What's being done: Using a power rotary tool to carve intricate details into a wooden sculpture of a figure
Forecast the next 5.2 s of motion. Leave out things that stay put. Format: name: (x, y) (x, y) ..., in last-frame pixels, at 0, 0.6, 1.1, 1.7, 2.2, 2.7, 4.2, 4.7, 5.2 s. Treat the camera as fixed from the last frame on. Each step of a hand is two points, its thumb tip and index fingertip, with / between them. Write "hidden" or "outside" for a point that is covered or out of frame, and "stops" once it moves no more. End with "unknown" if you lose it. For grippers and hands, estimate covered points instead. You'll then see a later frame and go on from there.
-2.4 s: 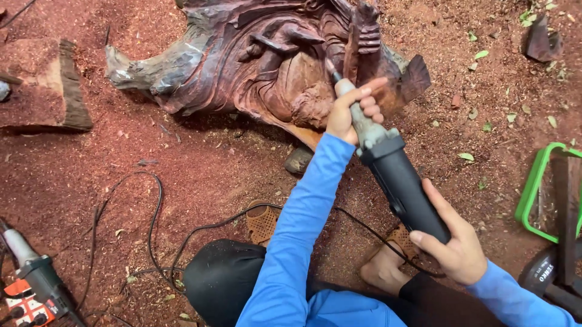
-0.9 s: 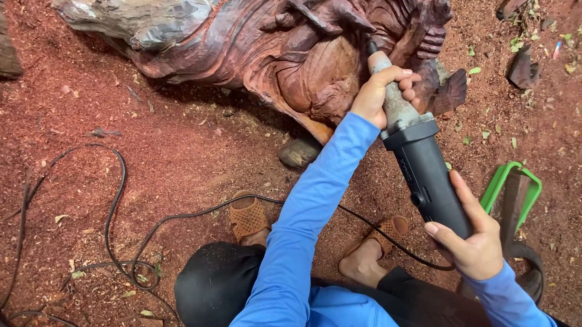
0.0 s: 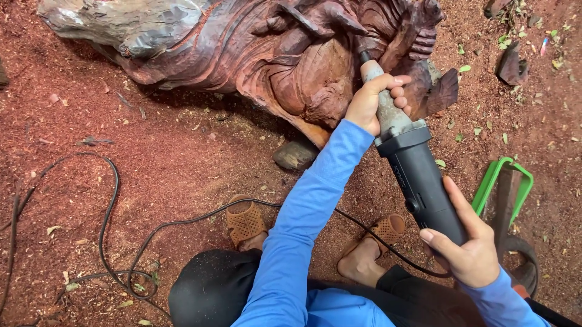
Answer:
black and grey corded rotary tool: (408, 154) (405, 161) (400, 171) (391, 178) (405, 138) (407, 139) (400, 141) (396, 151) (375, 162)
left hand: (395, 79)/(407, 76) (392, 87)/(401, 80) (389, 101)/(400, 94) (381, 103)/(405, 95) (397, 66)/(411, 74) (399, 69)/(412, 74) (396, 75)/(399, 73) (396, 85)/(409, 76) (370, 93)/(386, 81)
right hand: (428, 239)/(447, 180) (424, 246)/(443, 186) (418, 256)/(436, 199) (394, 266)/(417, 221) (415, 229)/(434, 175) (421, 228)/(444, 173) (416, 230)/(436, 173) (402, 239)/(430, 186) (378, 245)/(398, 196)

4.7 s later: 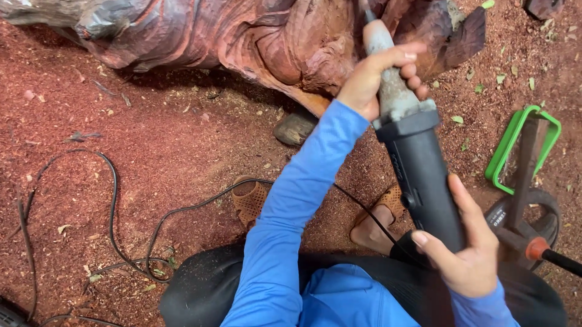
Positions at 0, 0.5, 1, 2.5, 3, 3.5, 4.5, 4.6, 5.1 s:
black and grey corded rotary tool: (411, 140) (386, 157) (390, 136) (388, 141) (392, 149) (401, 156) (401, 157) (401, 160) (444, 192)
left hand: (409, 58)/(427, 43) (378, 74)/(398, 54) (394, 55)/(411, 66) (383, 61)/(386, 61) (388, 70)/(389, 70) (390, 80)/(395, 69) (392, 77)/(394, 79) (392, 81)/(393, 81) (424, 107)/(450, 88)
right hand: (420, 241)/(454, 180) (392, 250)/(414, 195) (384, 238)/(418, 182) (401, 240)/(428, 177) (404, 246)/(430, 182) (421, 255)/(445, 192) (416, 252)/(442, 187) (417, 254)/(441, 191) (464, 281)/(487, 223)

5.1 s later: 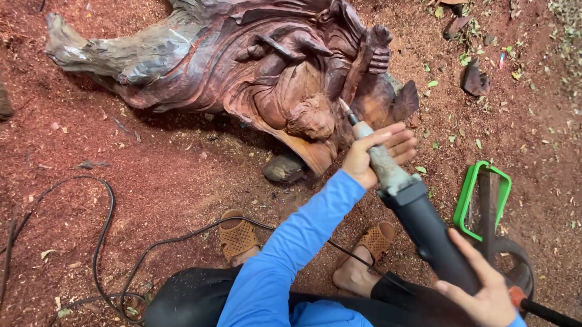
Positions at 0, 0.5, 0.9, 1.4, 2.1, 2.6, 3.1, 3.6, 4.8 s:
black and grey corded rotary tool: (411, 205) (426, 218) (422, 219) (419, 220) (425, 220) (445, 189) (439, 196) (434, 198) (429, 193)
left hand: (386, 136)/(403, 123) (402, 161)/(410, 155) (396, 159)/(403, 151) (388, 161)/(394, 155) (396, 159)/(402, 154) (425, 128)/(431, 124) (412, 138)/(418, 134) (403, 143)/(408, 138) (395, 140)/(402, 133)
right hand: (441, 291)/(452, 235) (467, 286)/(459, 236) (459, 285)/(453, 233) outside (453, 272)/(462, 221) (480, 253)/(481, 213) (477, 253)/(474, 215) (472, 252)/(467, 215) (471, 248)/(465, 209)

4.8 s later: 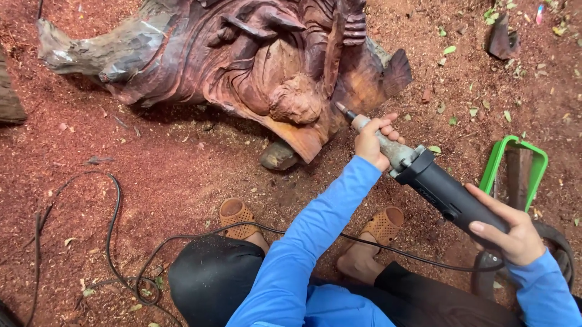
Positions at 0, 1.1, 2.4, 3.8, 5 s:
black and grey corded rotary tool: (425, 175) (419, 186) (427, 180) (437, 174) (429, 177)
left hand: (385, 120)/(394, 112) (380, 132)/(387, 126) (389, 128)/(396, 121) (400, 116)/(406, 113) (390, 125)/(396, 120)
right hand: (474, 233)/(469, 191) (470, 238)/(461, 198) (480, 236)/(470, 196) (489, 232)/(483, 189) (482, 232)/(473, 192)

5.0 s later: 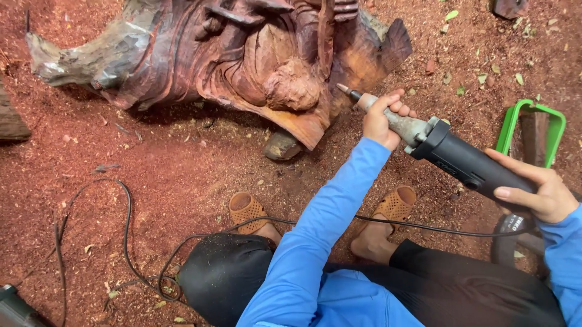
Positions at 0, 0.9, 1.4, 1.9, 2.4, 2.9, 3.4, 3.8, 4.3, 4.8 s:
black and grey corded rotary tool: (441, 146) (453, 146) (442, 154) (437, 154) (454, 137) (454, 127) (451, 132) (453, 133) (455, 118) (450, 126)
left hand: (395, 95)/(400, 89) (413, 89)/(417, 85) (399, 103)/(402, 98) (392, 104)/(396, 100) (413, 72)/(420, 67) (416, 61)/(422, 68) (408, 77)/(410, 75) (409, 77)/(410, 76) (414, 56)/(431, 49) (406, 69)/(413, 65)
right hand: (501, 199)/(489, 157) (508, 201)/(497, 159) (500, 202)/(485, 163) (495, 202)/(482, 160) (507, 194)/(500, 151) (496, 197)/(500, 142) (501, 199)/(500, 142) (501, 200)/(503, 140) (503, 192)/(510, 129) (504, 194)/(504, 133)

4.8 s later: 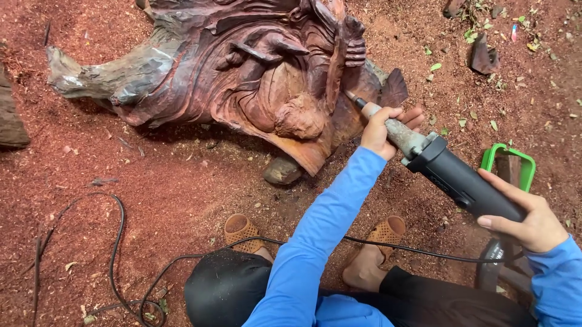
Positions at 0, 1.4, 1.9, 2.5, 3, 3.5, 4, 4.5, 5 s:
black and grey corded rotary tool: (435, 163) (442, 166) (445, 167) (442, 164) (450, 167) (445, 166) (448, 174) (434, 179) (427, 173)
left hand: (397, 112)/(402, 109) (406, 114)/(409, 111) (411, 114)/(412, 112) (400, 117)/(406, 115) (412, 116)/(416, 114) (408, 116)/(409, 116) (414, 126)/(412, 127) (396, 133)/(395, 134) (389, 128)/(388, 128)
right hand: (485, 229)/(482, 173) (487, 232)/(487, 179) (491, 232)/(492, 178) (495, 229)/(490, 175) (496, 232)/(495, 179) (485, 232)/(487, 179) (488, 234)/(486, 183) (479, 238)/(473, 187) (471, 236)/(468, 183)

